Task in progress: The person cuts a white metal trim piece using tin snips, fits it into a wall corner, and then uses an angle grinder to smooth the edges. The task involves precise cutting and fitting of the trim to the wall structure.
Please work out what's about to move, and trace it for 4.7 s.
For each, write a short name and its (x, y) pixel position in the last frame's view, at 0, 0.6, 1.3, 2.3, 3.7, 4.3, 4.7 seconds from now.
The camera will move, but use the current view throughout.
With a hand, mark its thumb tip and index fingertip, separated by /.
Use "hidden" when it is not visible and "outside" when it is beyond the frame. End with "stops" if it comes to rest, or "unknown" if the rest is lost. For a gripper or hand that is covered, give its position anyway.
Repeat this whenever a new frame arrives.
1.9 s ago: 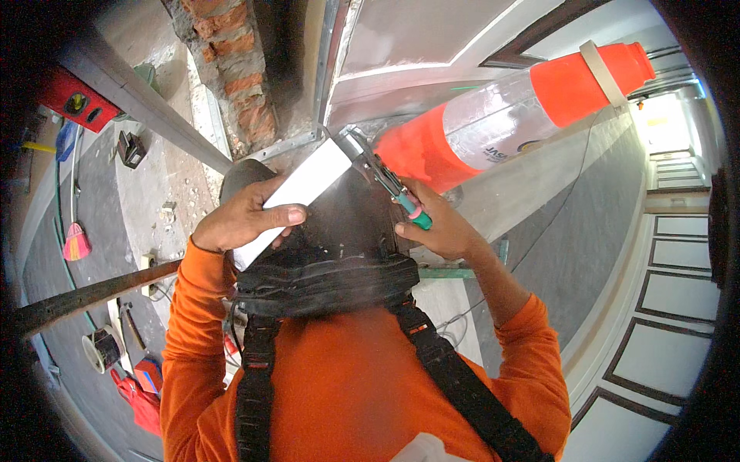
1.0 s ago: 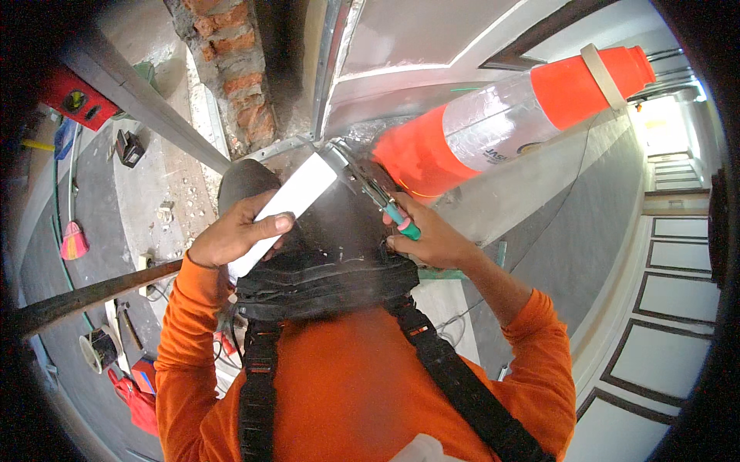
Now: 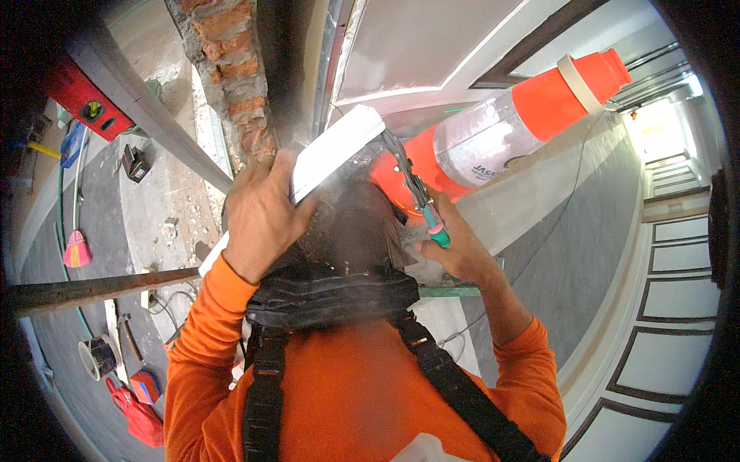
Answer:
short silver metal trim piece: (301, 179) (296, 181) (294, 183) (305, 152) (285, 170) (290, 176) (296, 170)
green and pink tin snips: (417, 191) (407, 183) (402, 186) (441, 183) (459, 198) (434, 212) (422, 204)
left hand: (309, 193)/(294, 147) (302, 190)/(288, 150) (297, 195)/(288, 152) (314, 168)/(306, 115) (281, 181)/(306, 137) (292, 189)/(302, 144) (306, 184)/(308, 141)
right hand: (420, 247)/(423, 188) (410, 242)/(410, 180) (402, 233)/(409, 205) (443, 247)/(447, 189) (487, 251)/(477, 196) (459, 272)/(446, 236) (444, 255)/(431, 227)

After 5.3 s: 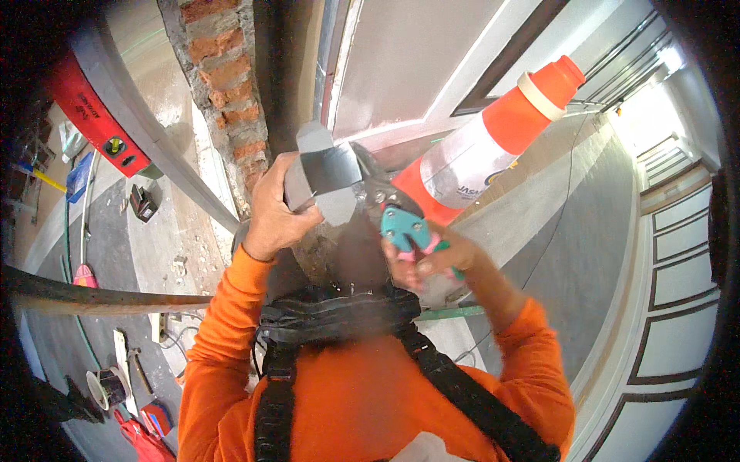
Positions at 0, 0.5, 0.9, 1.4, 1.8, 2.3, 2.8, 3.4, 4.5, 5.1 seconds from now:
short silver metal trim piece: (303, 185) (299, 176) (284, 174) (288, 170) (287, 172) (294, 181) (271, 195) (269, 181) (265, 178) (243, 165)
green and pink tin snips: (399, 219) (402, 196) (403, 156) (385, 185) (390, 183) (365, 209) (390, 185) (346, 179) (339, 181) (341, 234)
left hand: (320, 198)/(310, 156) (310, 190)/(296, 149) (300, 190)/(291, 154) (299, 186)/(286, 142) (297, 191)/(293, 154) (303, 202)/(292, 164) (279, 204)/(271, 170) (290, 193)/(255, 163) (290, 191)/(258, 154) (256, 163)/(236, 144)
right hand: (429, 265)/(404, 248) (426, 235)/(410, 213) (432, 209)/(423, 179) (413, 209)/(406, 181) (407, 216)/(403, 194) (392, 227)/(381, 202) (390, 239)/(387, 206) (345, 220)/(363, 165) (336, 216)/(343, 173) (326, 227)/(332, 223)

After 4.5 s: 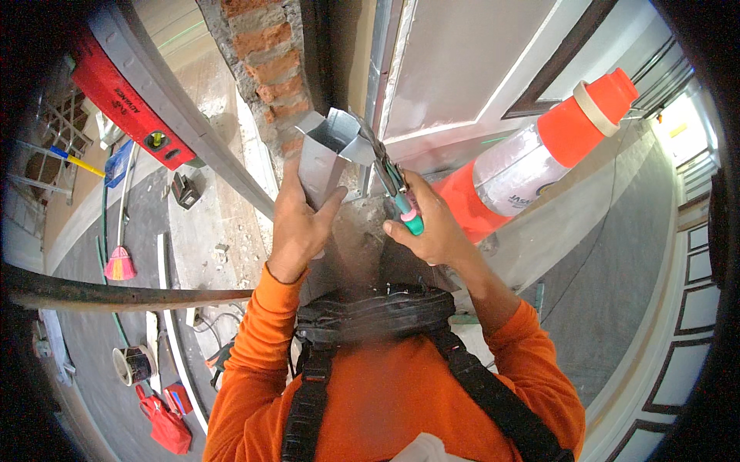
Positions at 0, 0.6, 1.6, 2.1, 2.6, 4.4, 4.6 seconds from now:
short silver metal trim piece: (318, 176) (295, 162) (304, 161) (310, 89) (292, 61) (274, 21) (269, 39)
green and pink tin snips: (393, 182) (389, 232) (368, 253) (354, 266) (354, 266) hidden hidden
left hand: (343, 191)/(311, 152) (309, 161)/(288, 140) (341, 151)/(324, 112) (300, 266)/(302, 255) (214, 257)/(209, 248) (217, 155)/(207, 140) (214, 156)/(207, 143)
right hand: (389, 218)/(397, 175) (374, 224)/(380, 221) (300, 173)/(310, 150) (284, 103)/(304, 87) (270, 64)/(285, 56) (252, 21)/(260, 21) (260, 34)/(259, 38)

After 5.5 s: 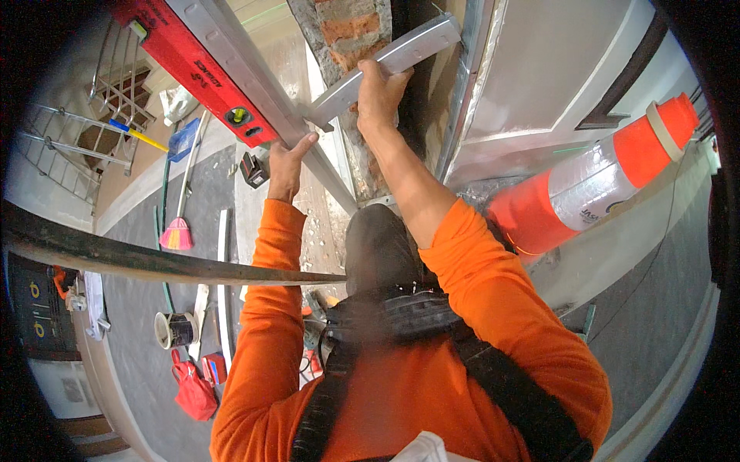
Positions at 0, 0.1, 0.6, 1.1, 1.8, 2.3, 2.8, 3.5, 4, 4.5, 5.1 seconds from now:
left hand: (315, 136)/(301, 126) (316, 136)/(302, 125) (312, 131)/(302, 120) (309, 128)/(296, 117) (302, 124)/(288, 112) (304, 127)/(291, 108) (296, 131)/(288, 115) (292, 129)/(288, 112) (301, 131)/(288, 110) stops
right hand: (365, 63)/(392, 55) (364, 62)/(393, 54) (365, 64)/(393, 66) (369, 48)/(391, 57) (372, 58)/(372, 64) (375, 57)/(386, 62) (366, 57)/(375, 58) (367, 58)/(367, 59) (372, 57)/(377, 59) (369, 56)/(374, 56) (371, 47)/(369, 53)

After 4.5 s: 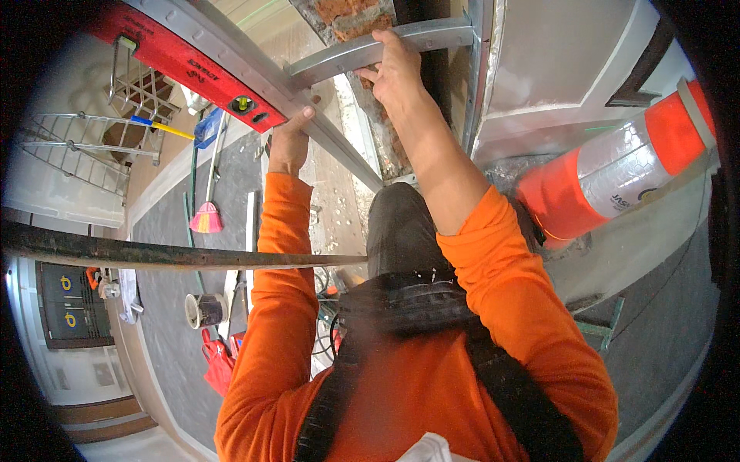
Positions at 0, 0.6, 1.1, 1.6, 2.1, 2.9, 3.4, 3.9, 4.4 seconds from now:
short silver metal trim piece: (378, 47) (376, 44) (360, 48) (374, 43) (399, 55) (431, 152) (380, 163) (390, 159) (442, 128)
green and pink tin snips: hidden hidden hidden hidden hidden hidden hidden (487, 203) (528, 242)
left hand: (311, 112)/(299, 91) (310, 112)/(297, 90) (308, 112)/(297, 90) (285, 138)/(287, 123) (343, 265)/(347, 263) (434, 165)/(418, 138) (352, 131)/(368, 122) (367, 128)/(401, 131) (437, 108)/(451, 108)
right hand: (374, 32)/(382, 32) (376, 23)/(377, 29) (374, 18)/(365, 31) (372, 25)/(375, 34) (390, 45)/(399, 43) (473, 145)/(446, 149) (453, 244)/(456, 239) (506, 225)/(508, 208) (539, 254)/(541, 242)

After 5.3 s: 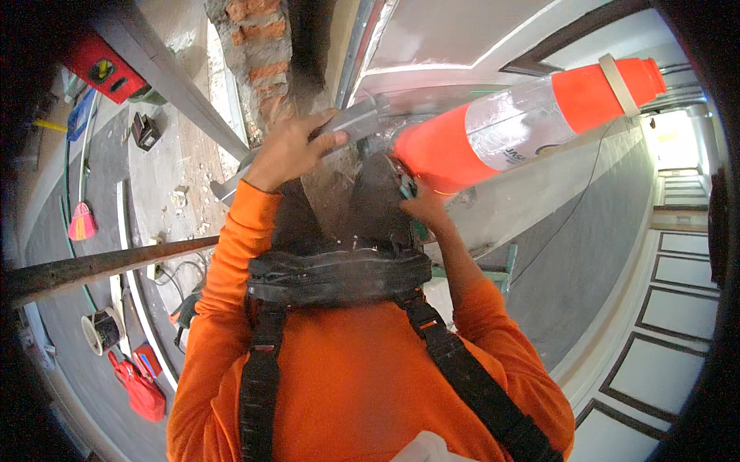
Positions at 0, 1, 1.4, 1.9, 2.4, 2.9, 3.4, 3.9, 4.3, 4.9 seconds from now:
short silver metal trim piece: (305, 146) (305, 158) (310, 144) (303, 142) (299, 142) (299, 138) (303, 142) (294, 112) (294, 100) (290, 102)
green and pink tin snips: (407, 187) (448, 212) (436, 210) (428, 204) (423, 207) (420, 209) (419, 216) (407, 200) stops
left hand: (342, 138)/(337, 114) (345, 135)/(324, 151) (355, 129)/(331, 138) (352, 128)/(328, 136) (345, 128)/(320, 136) (345, 127)/(321, 135) (347, 132)/(325, 136) (258, 70)/(283, 71) (251, 53)/(277, 61) (240, 48)/(269, 62)
right hand: (404, 202)/(413, 171) (448, 251)/(438, 223) (454, 254)/(437, 226) (442, 244)/(417, 219) (438, 245)/(418, 226) (434, 246)/(418, 228) (430, 250)/(416, 231) (417, 243)/(404, 216) (416, 241)/(397, 209) (417, 243)/(391, 207)

